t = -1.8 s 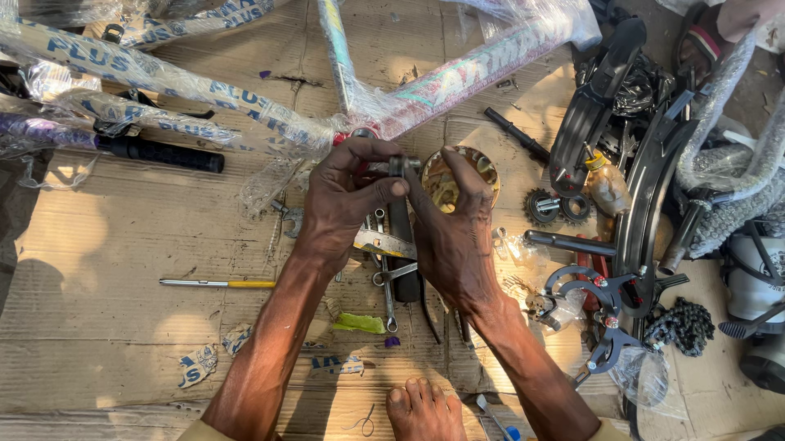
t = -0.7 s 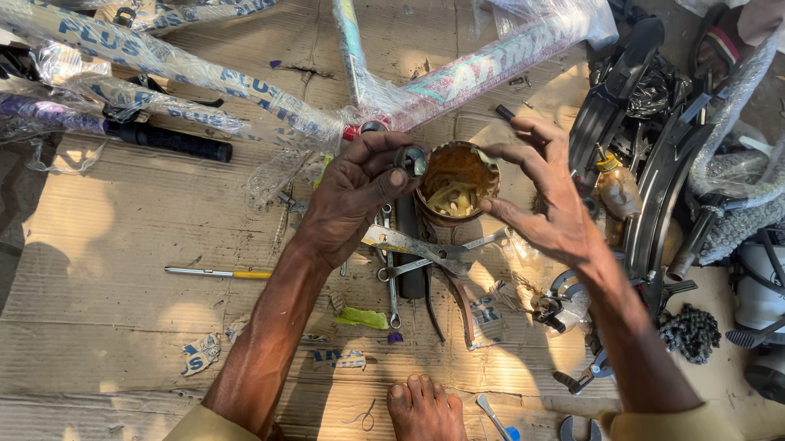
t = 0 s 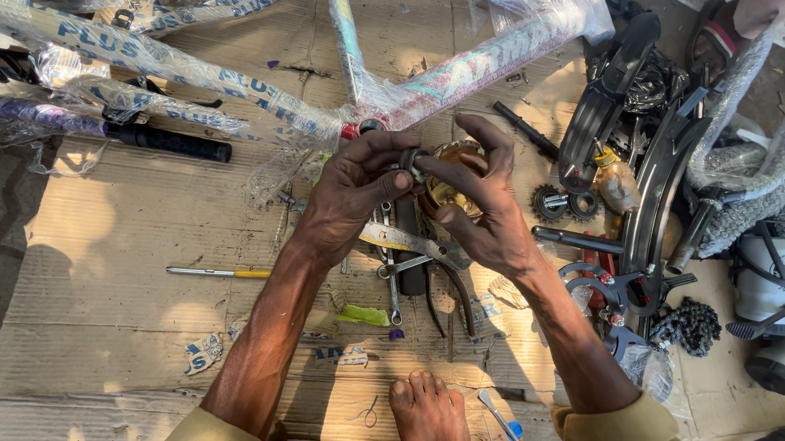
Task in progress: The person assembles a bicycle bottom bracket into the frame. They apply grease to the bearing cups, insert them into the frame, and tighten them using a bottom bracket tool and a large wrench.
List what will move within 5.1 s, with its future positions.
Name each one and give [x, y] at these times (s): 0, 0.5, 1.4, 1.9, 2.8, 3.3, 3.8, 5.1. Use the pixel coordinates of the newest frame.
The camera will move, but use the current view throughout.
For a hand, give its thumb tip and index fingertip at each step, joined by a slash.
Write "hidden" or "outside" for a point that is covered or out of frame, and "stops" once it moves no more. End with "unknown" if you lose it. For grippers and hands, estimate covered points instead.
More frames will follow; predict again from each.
round metal bearing cup: [415, 163] [411, 163] [410, 161] [332, 91] [317, 76] [317, 75] [320, 76] [359, 117]
left hand: [408, 179]/[411, 145] [409, 189]/[391, 153] [407, 179]/[398, 149] [349, 107]/[321, 77] [326, 79]/[309, 64] [326, 78]/[312, 66] [328, 80]/[312, 66] [344, 117]/[357, 95]
right hand: [435, 214]/[427, 167] [484, 213]/[428, 170] [483, 205]/[428, 173] [477, 223]/[466, 202] [412, 160]/[376, 144] [388, 163]/[378, 147] [399, 179]/[372, 166] [577, 224]/[572, 223]

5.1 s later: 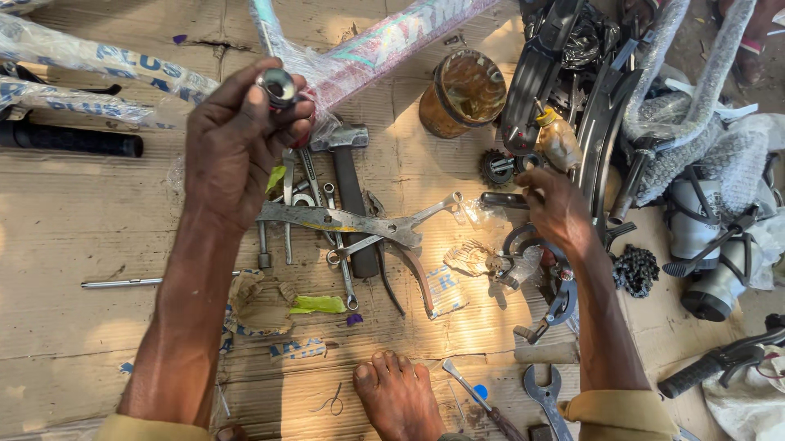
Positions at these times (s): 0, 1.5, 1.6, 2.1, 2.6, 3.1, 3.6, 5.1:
round metal bearing cup: [277, 87] [387, 172] [378, 168] [338, 160] [317, 152] [345, 140] [335, 142] [325, 125]
small clear plastic bag: [478, 213] [429, 207] [400, 209] [351, 207] [361, 202] [355, 201] [349, 200] [349, 200]
bunch of steel ball bearings: hidden hidden [403, 223] [344, 216] [325, 209] [338, 201] hidden [356, 150]
left hand: [258, 88]/[272, 61] [361, 171]/[400, 161] [349, 170]/[393, 157] [308, 156]/[356, 150] [285, 150]/[334, 140] [312, 140]/[362, 128] [300, 139]/[338, 136] [297, 125]/[322, 129]
right hand: [523, 187]/[519, 186] [446, 195]/[446, 195] [415, 203]/[421, 196] [373, 228]/[377, 204] [389, 212]/[407, 174] [396, 177]/[365, 180] [384, 192]/[376, 189] [343, 155]/[338, 108]

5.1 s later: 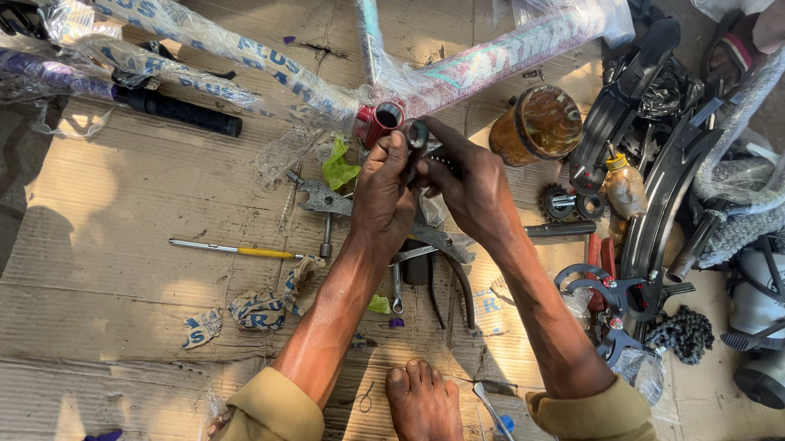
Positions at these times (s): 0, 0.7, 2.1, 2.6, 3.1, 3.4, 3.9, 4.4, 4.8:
round metal bearing cup: [416, 134] [414, 150] [415, 161] [416, 158] [410, 155] [410, 157] [411, 159] [417, 159] [406, 160]
bunch of steel ball bearings: [439, 160] [430, 148] [431, 153] [417, 159] hidden hidden hidden hidden [406, 160]
left hand: [392, 130]/[411, 137] [396, 139]/[412, 137] [397, 148]/[409, 154] [395, 147]/[415, 154] [392, 152]/[411, 154] [393, 158]/[403, 159] [392, 162]/[410, 161] [405, 162]/[403, 168] [385, 152]/[397, 154]
right hand: [427, 163]/[430, 120] [433, 145]/[420, 133] [430, 160]/[419, 143] [433, 160]/[423, 144] [419, 187]/[412, 157] [415, 192]/[409, 159] [409, 196]/[407, 164] [422, 175]/[422, 171] [443, 190]/[438, 185]

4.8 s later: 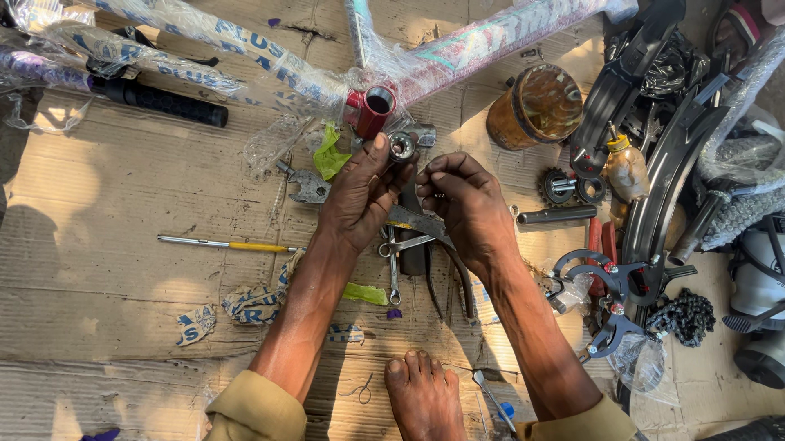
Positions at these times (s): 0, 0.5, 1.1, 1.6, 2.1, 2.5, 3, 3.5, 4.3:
round metal bearing cup: [400, 146] [400, 148] [401, 152] [394, 157] [395, 146] [406, 147] [382, 132] [380, 135] [384, 144]
bunch of steel ball bearings: [400, 146] hidden hidden hidden hidden hidden [382, 132] [380, 135] [384, 144]
crumpled brown paper packet: [513, 272] [513, 272] [513, 272] [513, 272] [513, 272] [513, 272] [520, 265] [494, 214] [485, 182]
left hand: [378, 138]/[391, 139] [384, 147]/[387, 154] [397, 168]/[386, 143] [383, 145]/[400, 147] [392, 157]/[395, 136] [404, 160]/[401, 132] [369, 133]/[376, 113] [361, 132]/[377, 118] [370, 139]/[383, 126]
right hand: [439, 177]/[434, 171] [420, 177]/[409, 156] [419, 192]/[404, 160] [447, 213]/[403, 161] [405, 206]/[403, 157] [411, 216]/[406, 172] [512, 250]/[523, 245] [504, 216]/[511, 224] [516, 167]/[520, 176]

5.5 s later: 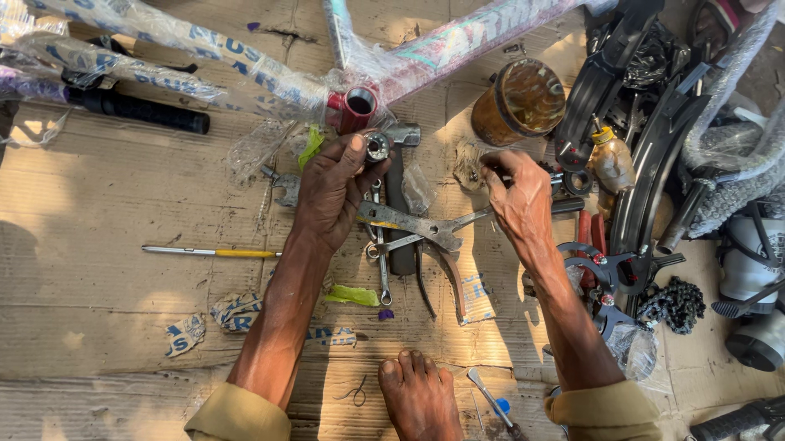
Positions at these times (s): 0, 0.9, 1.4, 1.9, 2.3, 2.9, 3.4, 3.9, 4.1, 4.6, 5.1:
round metal bearing cup: [375, 147] [369, 128] [370, 127] [366, 129] [330, 154] [303, 146] [304, 144] [300, 139] [301, 139] [302, 133] [355, 103]
black bottom bracket axle: hidden hidden hidden [621, 13] [462, 115] [414, 137] [413, 129] [379, 67] [357, 72] [359, 93] [365, 93]
bunch of steel ball bearings: [375, 147] [369, 128] [370, 127] [366, 129] [330, 154] [303, 146] [304, 144] [300, 139] [301, 139] [302, 133] [346, 120]
left hand: [360, 141]/[374, 135] [352, 122]/[365, 114] [354, 122]/[366, 114] [346, 122]/[359, 115] [308, 143]/[328, 148] [283, 139]/[302, 140] [280, 138]/[301, 135] [273, 137]/[299, 134] [276, 135]/[303, 132] [278, 131]/[295, 134] [337, 95]/[330, 91]
right hand: [487, 171]/[489, 163] [562, 109]/[558, 102] [561, 99]/[556, 93] [645, 31]/[644, 20] [508, 99]/[502, 89] [457, 127]/[452, 109] [463, 111]/[457, 98] [404, 56]/[409, 47] [369, 68]/[374, 57] [382, 88]/[370, 68] [348, 139]/[337, 83]

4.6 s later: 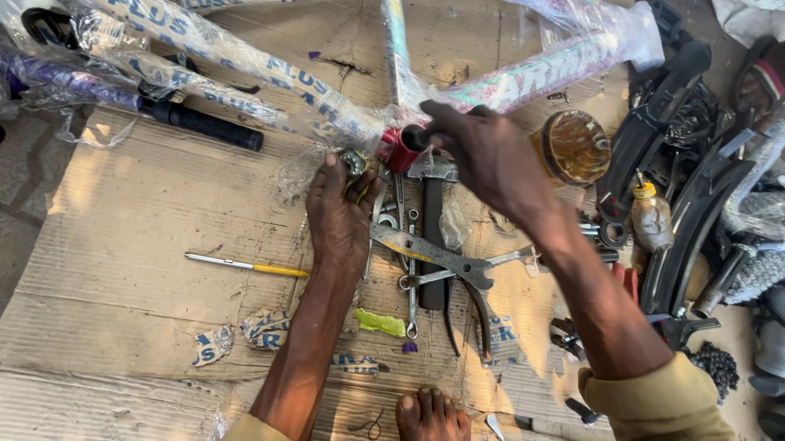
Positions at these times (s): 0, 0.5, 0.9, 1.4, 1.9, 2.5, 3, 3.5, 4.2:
round metal bearing cup: [352, 163] [414, 146] [476, 121] [487, 141] [484, 160] [495, 189] [505, 160] [477, 202] [395, 140]
black bottom bracket axle: [420, 137] [422, 135] [425, 133] [433, 137] [428, 136] [396, 198] [363, 263] [364, 258] [364, 252]
bunch of steel ball bearings: [352, 163] [396, 156] [435, 150] [487, 142] [484, 160] hidden hidden [477, 202] [395, 140]
left hand: [331, 160]/[345, 163] [400, 138]/[389, 130] [377, 149]/[376, 148] [379, 169]/[379, 159] [357, 147]/[342, 128] [439, 115]/[436, 112] [404, 220]/[394, 198] [480, 232]/[474, 183] [412, 155]/[390, 130]
right hand: [437, 131]/[425, 111] [407, 179]/[402, 128] [458, 138]/[460, 103] [506, 131]/[490, 133] [504, 152]/[486, 153] [483, 197]/[494, 169] [502, 174]/[502, 153] [499, 199]/[473, 195] [412, 414]/[421, 401]

